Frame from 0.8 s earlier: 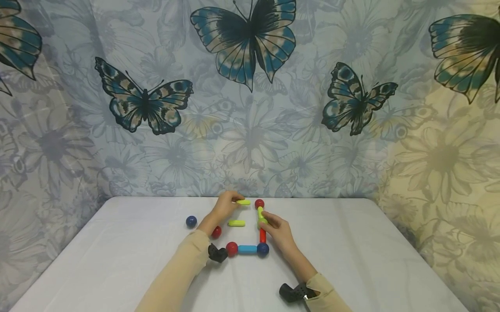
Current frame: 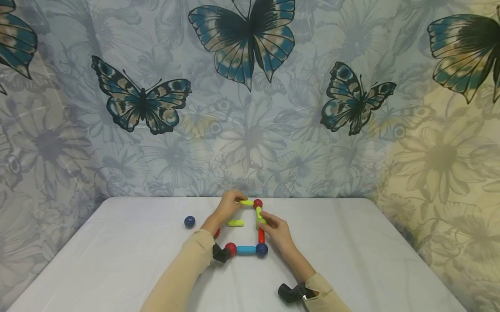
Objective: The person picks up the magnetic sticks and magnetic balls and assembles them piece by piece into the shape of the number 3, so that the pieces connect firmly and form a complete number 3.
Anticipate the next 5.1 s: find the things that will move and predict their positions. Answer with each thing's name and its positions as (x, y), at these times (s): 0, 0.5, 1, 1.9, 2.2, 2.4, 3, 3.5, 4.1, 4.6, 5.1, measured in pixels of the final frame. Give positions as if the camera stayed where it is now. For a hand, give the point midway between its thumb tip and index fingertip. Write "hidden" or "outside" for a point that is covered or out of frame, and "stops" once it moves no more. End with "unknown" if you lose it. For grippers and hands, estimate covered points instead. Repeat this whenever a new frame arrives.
left hand: (252, 203) (252, 203) (251, 206) (250, 206) (251, 204) (248, 201) (229, 203) (212, 207) (200, 216) (199, 220) (203, 216)
right hand: (266, 219) (266, 218) (267, 216) (266, 204) stops

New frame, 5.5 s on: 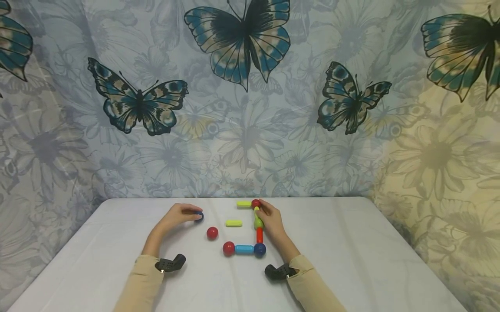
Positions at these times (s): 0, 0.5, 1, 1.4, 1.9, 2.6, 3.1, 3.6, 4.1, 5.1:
dark blue magnetic ball: (198, 216) (208, 212) (218, 209) (225, 206) (229, 206) stops
left hand: (207, 214) (217, 209) (227, 206) (233, 205) (239, 204) (240, 204) (240, 203) (236, 202) (234, 205) (238, 222)

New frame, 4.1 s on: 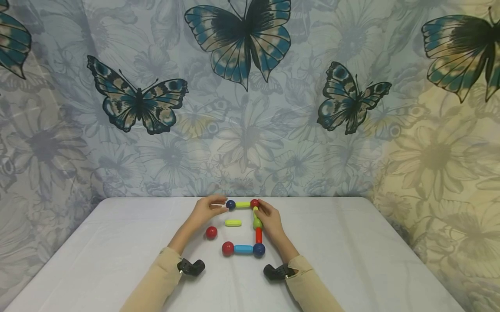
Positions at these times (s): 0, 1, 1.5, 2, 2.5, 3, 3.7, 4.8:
yellow-green magnetic stick: (233, 224) (233, 223) (234, 223) (235, 222) (239, 222) (242, 221) stops
left hand: (234, 205) (237, 222) (238, 223) (239, 222) (243, 222) (245, 222) (248, 223) (240, 219)

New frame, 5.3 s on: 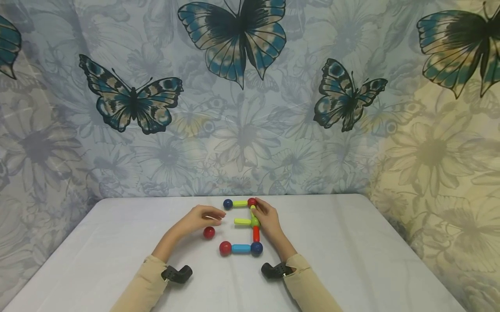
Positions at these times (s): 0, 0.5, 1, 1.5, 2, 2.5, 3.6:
red magnetic ball: (209, 232) (209, 232) (209, 232) (210, 231) (215, 226) (221, 222) (227, 222)
left hand: (229, 220) (221, 226) (218, 231) (218, 231) (223, 225) (230, 220) (235, 220)

